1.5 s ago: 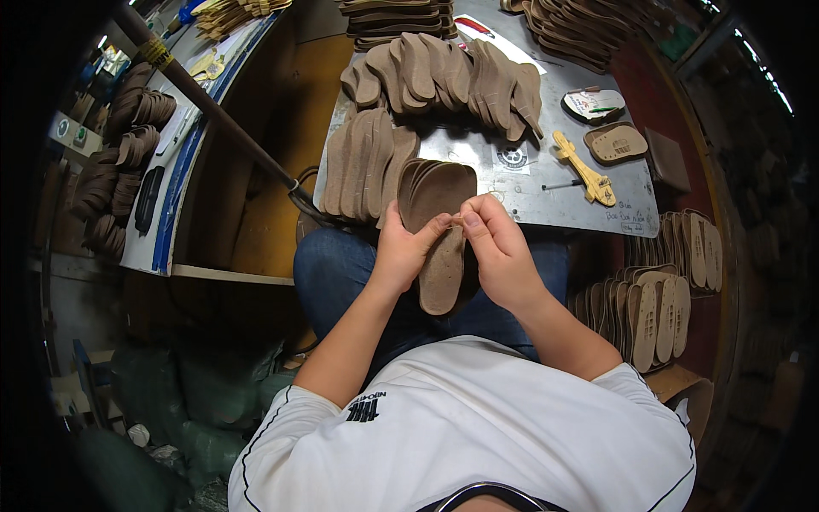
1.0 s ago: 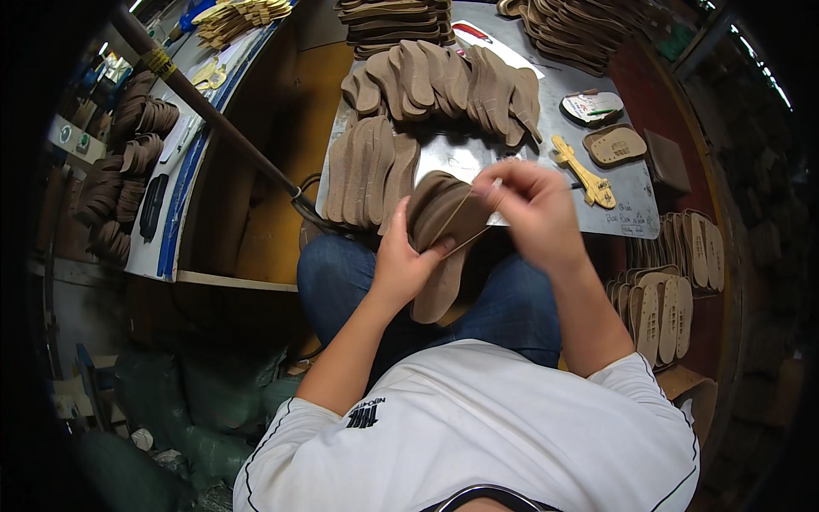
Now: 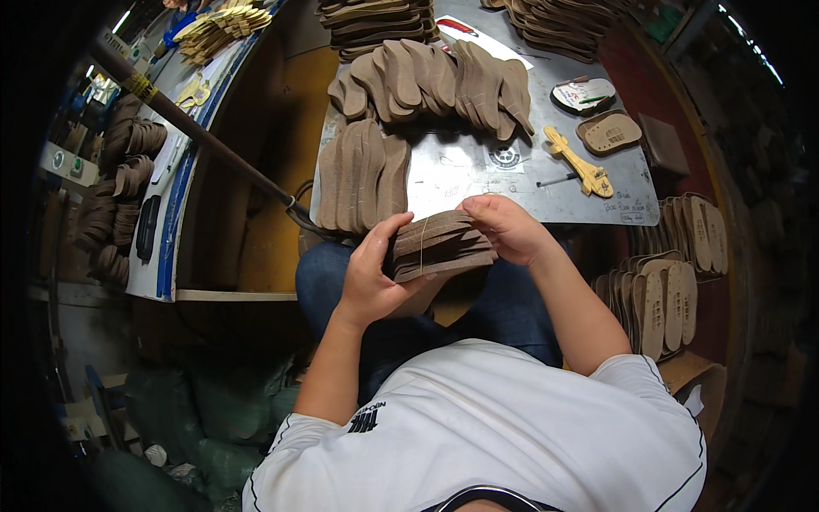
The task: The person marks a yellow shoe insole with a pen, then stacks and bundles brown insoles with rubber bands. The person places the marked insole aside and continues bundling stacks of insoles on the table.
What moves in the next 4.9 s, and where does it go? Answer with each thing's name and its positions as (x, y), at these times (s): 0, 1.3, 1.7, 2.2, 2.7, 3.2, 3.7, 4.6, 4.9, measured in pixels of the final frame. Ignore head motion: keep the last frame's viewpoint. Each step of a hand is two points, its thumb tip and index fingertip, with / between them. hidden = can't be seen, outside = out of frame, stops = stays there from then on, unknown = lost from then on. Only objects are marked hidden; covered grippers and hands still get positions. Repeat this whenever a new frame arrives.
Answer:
stack of brown insoles: (438, 248) (387, 243) (419, 238) (380, 219) (72, 193) (94, 174) (89, 167) stops
thin tan rubber band: (422, 247) (406, 269) (439, 271) (390, 242) hidden hidden hidden hidden hidden
left hand: (430, 277)/(411, 214) (354, 203)/(392, 198) (398, 219)/(419, 201) (398, 249)/(382, 211) (61, 184)/(79, 175) (100, 127)/(91, 141) (303, 228)/(302, 216) (366, 189)/(316, 168) (377, 198)/(342, 180)
right hand: (459, 208)/(452, 215) (456, 285)/(461, 276) (421, 284)/(458, 199) (419, 237)/(405, 178) (474, 243)/(466, 226) (471, 261)/(461, 248) (458, 250)/(454, 235) (426, 293)/(425, 279) (444, 295)/(446, 286)

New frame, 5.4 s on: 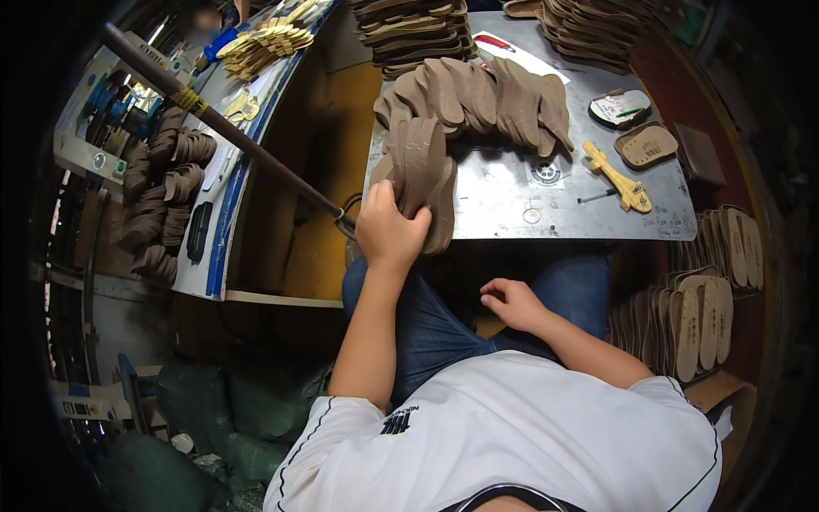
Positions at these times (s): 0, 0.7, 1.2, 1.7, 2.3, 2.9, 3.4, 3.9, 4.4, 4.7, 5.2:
stack of brown insoles: (416, 173) (510, 224) (513, 234) (478, 262) (478, 245) (471, 252) (494, 232) (420, 192) (440, 193) (443, 192) (428, 198)
stack of brown insoles: (516, 102) (516, 102) (516, 102) (516, 102) (516, 102) (516, 102) (516, 102) (516, 102) (516, 95) (530, 93) (541, 126)
left hand: (422, 208)/(396, 196) (522, 281)/(495, 222) (527, 287)/(496, 223) (472, 240)/(487, 227) (471, 245)/(467, 215) (426, 234)/(475, 223) (460, 233)/(497, 228) (387, 176)/(442, 164) (404, 176)/(458, 181) (408, 176)/(461, 182) (392, 182)/(447, 180)
right hand: (483, 298)/(485, 294) (553, 213)/(482, 212) (544, 224)/(493, 220) (489, 254)/(506, 223) (484, 265)/(500, 211) (466, 291)/(481, 223) (492, 272)/(506, 226) (514, 151)/(531, 130) (498, 89)/(535, 79) (525, 94)/(550, 79) (540, 123)/(556, 101)

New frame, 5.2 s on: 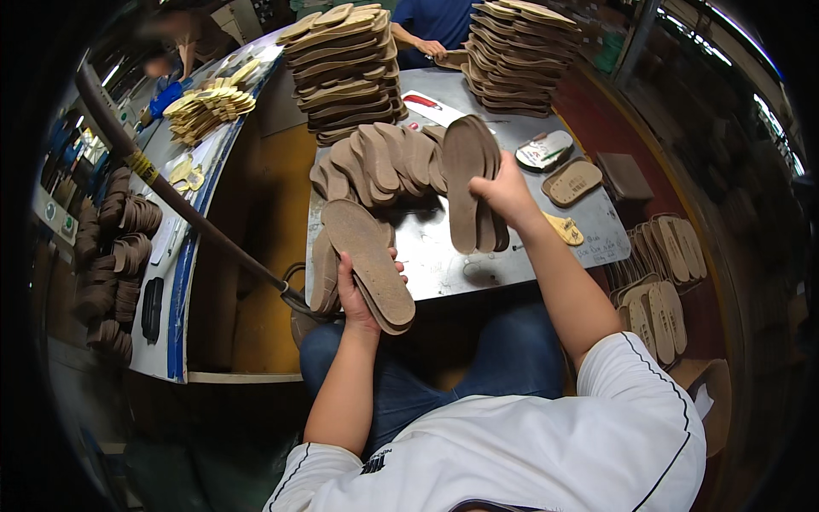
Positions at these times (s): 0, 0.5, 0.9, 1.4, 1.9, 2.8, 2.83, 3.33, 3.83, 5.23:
stack of brown insoles: (371, 265) (383, 277) (392, 273) (374, 272) (362, 270) (376, 274) (377, 274) (381, 271) (374, 269) (394, 272)
stack of brown insoles: (472, 183) (422, 261) (430, 238) (446, 265) (448, 270) (448, 270) (448, 270) (452, 262) (434, 257) (471, 238)
single brown insole: hidden hidden hidden hidden (449, 179) (453, 252) (452, 252) (450, 257) (423, 254) hidden
left hand: (336, 253)/(387, 246) (356, 262)/(389, 251) (365, 260)/(399, 250) (343, 265)/(383, 236) (328, 262)/(368, 232) (341, 262)/(387, 250) (340, 262)/(388, 252) (346, 260)/(395, 253) (340, 260)/(384, 247) (372, 265)/(408, 255)
right hand: (471, 181)/(485, 156) (413, 273)/(431, 238) (439, 263)/(450, 219) (435, 257)/(449, 239) (422, 196)/(436, 172) (457, 289)/(461, 289) (456, 289)/(461, 291) (464, 261)/(480, 255) (446, 276)/(461, 244) (468, 252)/(464, 232)

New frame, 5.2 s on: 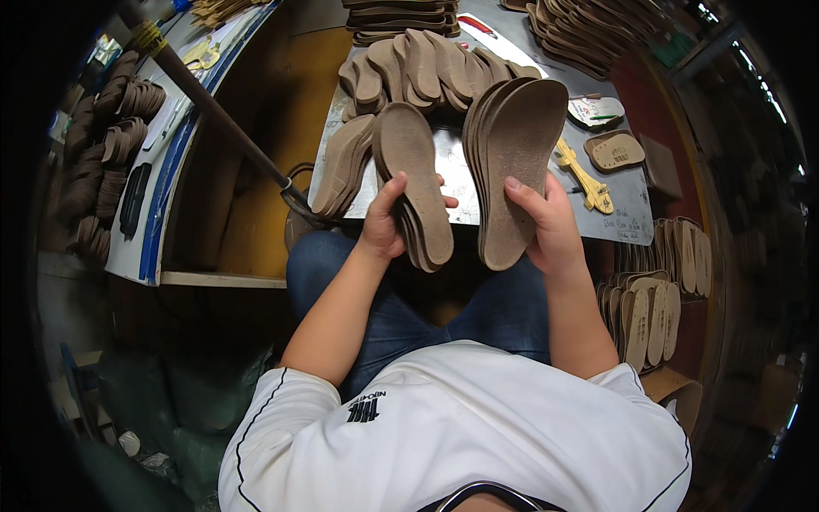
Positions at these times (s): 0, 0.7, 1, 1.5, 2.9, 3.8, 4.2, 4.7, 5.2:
stack of brown insoles: (415, 186) (423, 216) (428, 220) (421, 244) (435, 214) (488, 272) (421, 232) (397, 214) (427, 237)
stack of brown insoles: (512, 169) (450, 207) (449, 218) (429, 246) (447, 207) (488, 233) (415, 229) (391, 212) (435, 233)
thin tan rubber band: hidden (514, 201) (514, 201) (514, 201) (442, 290) (449, 248) (446, 255) (402, 229) (436, 254)
left hand: (393, 172)/(433, 171) (406, 183)/(448, 180) (402, 201)/(438, 184) (416, 224)/(439, 229) (460, 226)/(399, 189) (476, 273)/(464, 206) (412, 212)/(412, 199) (376, 197)/(396, 191) (438, 247)/(394, 213)
right hand: (508, 183)/(504, 161) (460, 219)/(452, 184) (460, 220)/(454, 192) (489, 218)/(489, 204) (442, 351)/(447, 337) (477, 218)/(463, 213) (513, 230)/(490, 232) (534, 231)/(521, 232) (425, 303)/(432, 247)

